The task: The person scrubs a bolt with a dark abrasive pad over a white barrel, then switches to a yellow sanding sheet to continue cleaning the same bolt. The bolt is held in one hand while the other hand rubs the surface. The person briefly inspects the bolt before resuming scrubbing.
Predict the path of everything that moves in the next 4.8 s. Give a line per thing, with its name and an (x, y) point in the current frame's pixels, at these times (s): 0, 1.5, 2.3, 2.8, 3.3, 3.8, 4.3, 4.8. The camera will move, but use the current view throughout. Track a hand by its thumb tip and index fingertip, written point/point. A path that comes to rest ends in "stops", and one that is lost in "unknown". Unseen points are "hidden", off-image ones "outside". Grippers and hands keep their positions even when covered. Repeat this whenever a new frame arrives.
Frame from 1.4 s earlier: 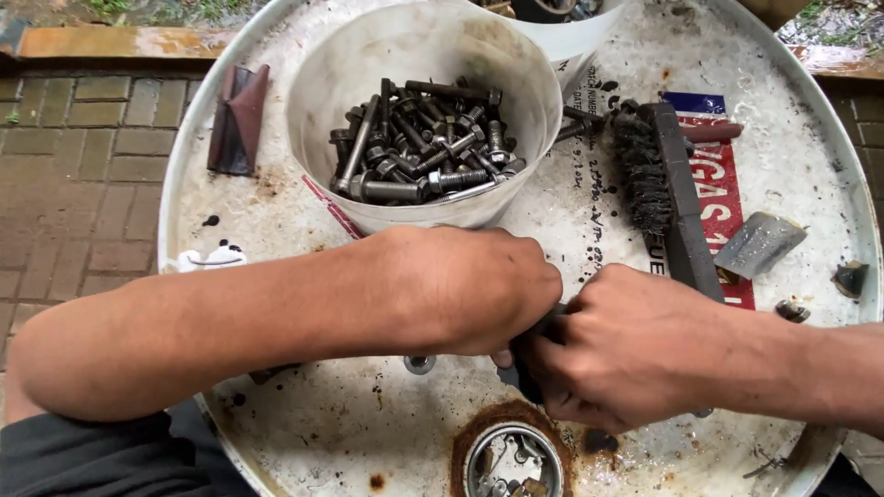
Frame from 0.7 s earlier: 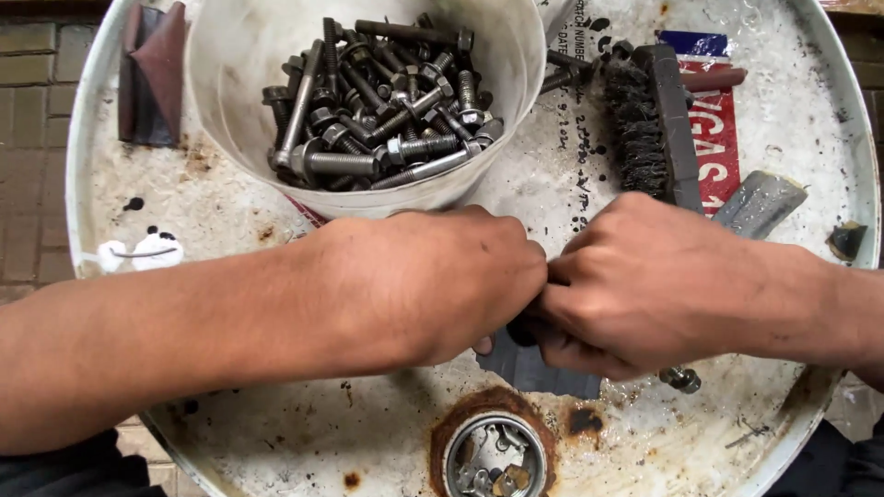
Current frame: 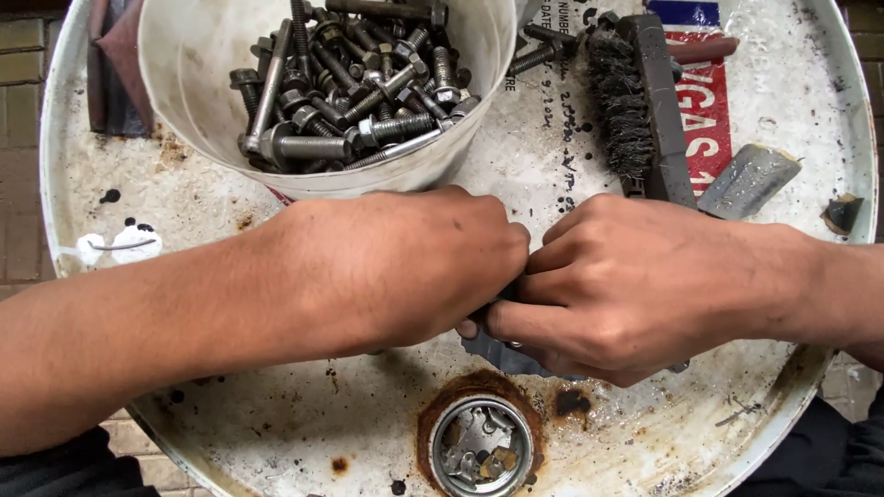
steel hex-head flange bolt: (515, 341) (523, 360) (515, 360) (518, 352) (515, 354) (512, 356) (513, 352) (507, 365)
dark sandpaper sheet with yellow backing: (514, 345) (503, 317) (514, 307) (516, 315) (515, 310) (514, 327) (513, 331) (514, 318)
left hand: (476, 282)/(460, 302) (487, 297)/(465, 312) (483, 286)/(477, 294) (488, 297)/(476, 299) (478, 286)/(471, 298) (485, 302)/(463, 317) (491, 287)/(466, 310) (483, 291)/(475, 305)
right hand: (523, 313)/(528, 322) (531, 332)/(524, 334) (537, 328)/(541, 336) (545, 337)/(513, 327) (520, 341)/(533, 346) (548, 366)/(501, 334) (524, 346)/(522, 330) (539, 335)/(511, 341)

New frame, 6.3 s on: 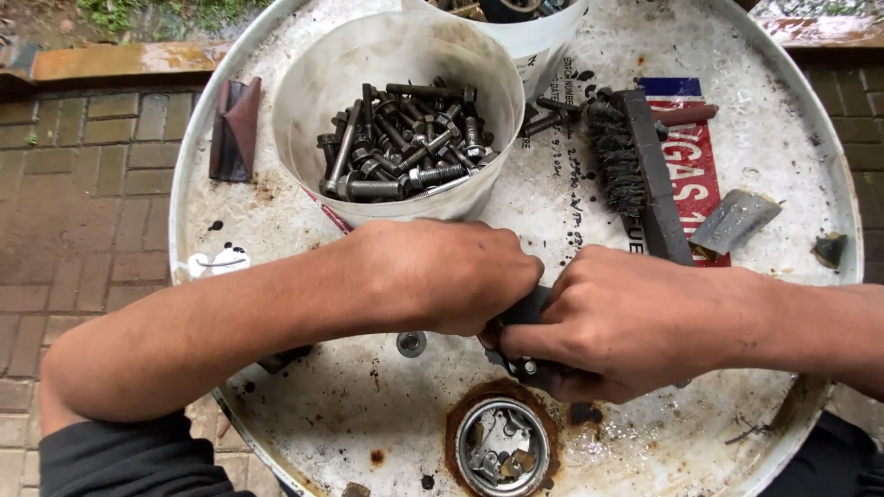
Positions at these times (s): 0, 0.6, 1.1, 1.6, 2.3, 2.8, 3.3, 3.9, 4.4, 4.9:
steel hex-head flange bolt: (524, 366) (519, 364) (527, 364) (526, 356) (528, 345) (523, 350) (524, 365) (515, 373) (515, 357) (524, 361)
dark sandpaper sheet with yellow backing: (528, 324) (531, 323) (527, 327) (533, 334) (535, 352) (534, 354) (535, 350) (526, 330) (526, 343) (527, 328)
right hand: (542, 370)/(527, 351) (536, 361)/(520, 344) (545, 358)/(541, 345) (539, 350)/(544, 337) (544, 347)/(526, 335) (540, 349)/(530, 333) (544, 352)/(529, 343) (539, 356)/(525, 351) (527, 361)/(503, 341) (541, 361)/(516, 346)

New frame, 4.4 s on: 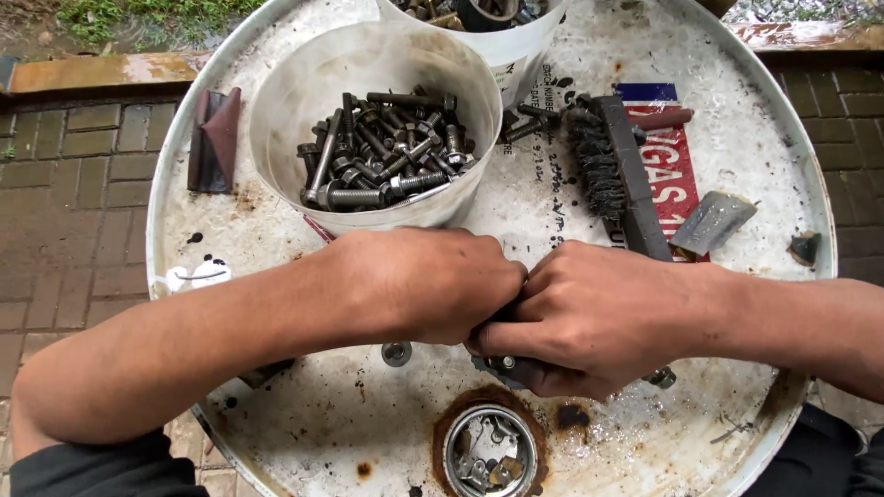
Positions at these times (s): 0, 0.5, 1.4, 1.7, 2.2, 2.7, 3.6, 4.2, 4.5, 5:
steel hex-head flange bolt: (503, 362) (512, 366) (554, 233) (565, 185) (606, 165) (604, 169) (412, 486) (412, 486) (412, 486) outside
dark sandpaper sheet with yellow backing: (508, 348) (509, 333) (540, 346) (553, 359) (553, 359) (553, 359) (529, 346) (490, 330) (499, 330) (508, 339)
left hand: (490, 319)/(467, 329) (485, 315)/(472, 325) (470, 297)/(475, 309) (525, 349)/(499, 284) (709, 222)/(596, 149) (688, 183)/(652, 142) (634, 146)/(606, 142) (558, 247)/(530, 211) (489, 339)/(487, 309) (366, 480)/(442, 450)
right hand: (511, 366)/(487, 347) (526, 366)/(501, 351) (574, 247)/(544, 228) (614, 176)/(560, 188) (687, 142)/(607, 182) (690, 169)/(561, 217) (512, 432)/(502, 371) (506, 445)/(460, 373) (494, 403)/(462, 348) (498, 331)/(488, 299)

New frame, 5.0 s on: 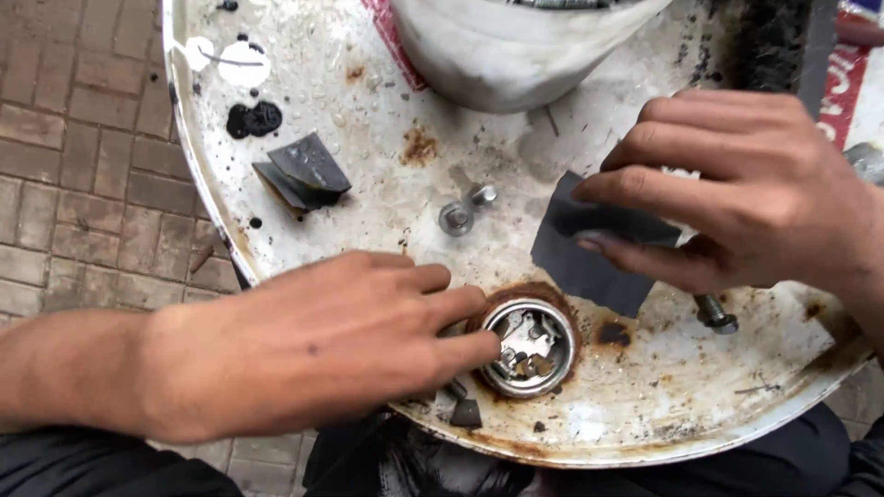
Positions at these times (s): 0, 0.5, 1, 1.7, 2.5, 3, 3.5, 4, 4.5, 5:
steel hex-head flange bolt: (452, 388) (588, 242) outside outside hidden outside hidden outside outside outside
dark sandpaper sheet with yellow backing: (604, 246) (613, 275) (628, 243) (635, 255) outside outside outside outside outside (862, 163)
left hand: (394, 345)/(481, 339) (491, 205)/(526, 215) (844, 40)/outside outside unknown
right hand: (586, 234)/(586, 194) (625, 231)/(643, 172) (574, 304)/(564, 138) (633, 246)/(644, 211) outside (876, 200)/outside (863, 297)/(879, 206) (842, 93)/(838, 117) (840, 118)/(863, 125) (782, 191)/(838, 165)

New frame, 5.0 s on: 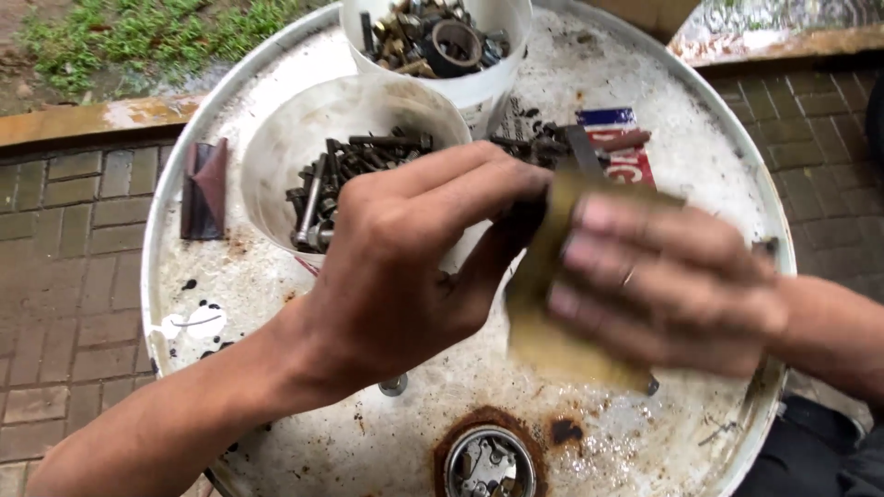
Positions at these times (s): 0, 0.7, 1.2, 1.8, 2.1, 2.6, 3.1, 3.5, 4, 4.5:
steel hex-head flange bolt: (541, 218) (554, 220) (543, 233) (541, 218) (550, 224) (546, 222) (533, 213) (532, 221) (519, 211) (515, 208)
dark sandpaper sheet with yellow backing: (583, 279) (629, 255) (629, 251) (611, 264) (632, 231) (630, 214) (602, 241) (617, 194) (599, 184) (594, 184)
left hand: (532, 212)/(551, 191) (561, 223)/(567, 203) (522, 228)/(550, 224) (521, 216)/(554, 206) (529, 228)/(563, 211) (547, 227)/(567, 203) (535, 208)/(556, 184) (518, 220)/(536, 220) (509, 212)/(530, 205) (498, 211)/(522, 202)
right hand: (575, 297)/(574, 282) (599, 246)/(601, 270) (617, 292)/(605, 273) (612, 300)/(591, 267) (594, 281)/(600, 258) (602, 267)/(618, 231) (578, 276)/(583, 256) (592, 274)/(587, 226) (606, 311)/(586, 226) (591, 278)/(584, 220)

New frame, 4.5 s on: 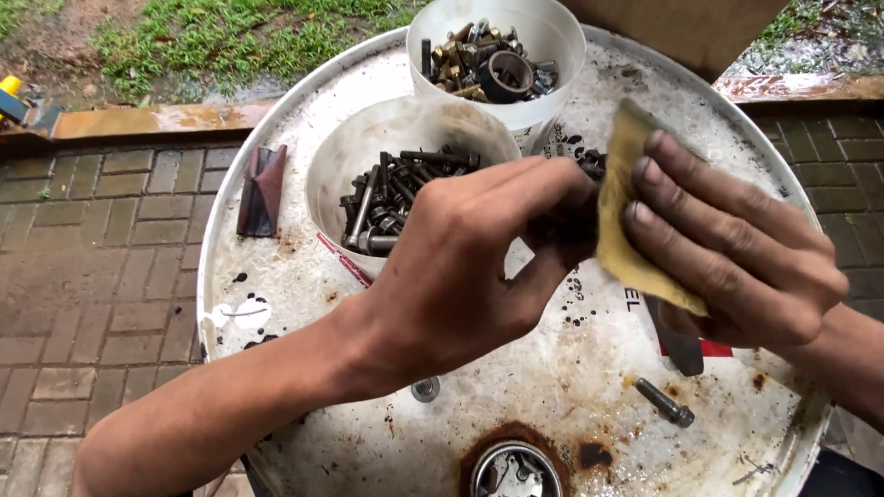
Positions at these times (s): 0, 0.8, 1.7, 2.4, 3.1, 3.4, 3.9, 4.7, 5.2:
steel hex-head flange bolt: (573, 225) (582, 226) (579, 232) (571, 235) (578, 238) (588, 240) (583, 233) (600, 236) (609, 239)
dark sandpaper sheet with yellow backing: (645, 210) (649, 219) (634, 284) (638, 270) (638, 311) (668, 255) (650, 242) (631, 311) (657, 295)
left hand: (555, 227)/(582, 220) (546, 229)/(587, 220) (577, 224)/(596, 228) (567, 229)/(588, 238) (581, 238)/(613, 227) (569, 241)/(613, 226) (582, 234)/(602, 228) (609, 241)/(627, 219) (624, 242)/(622, 219)
right hand: (636, 300)/(633, 243) (649, 331)/(639, 244) (645, 299)/(608, 289) (650, 321)/(636, 270) (469, 280)/(447, 235) (321, 231)/(302, 237) (633, 293)/(649, 252) (642, 283)/(635, 289) (670, 308)/(665, 286)

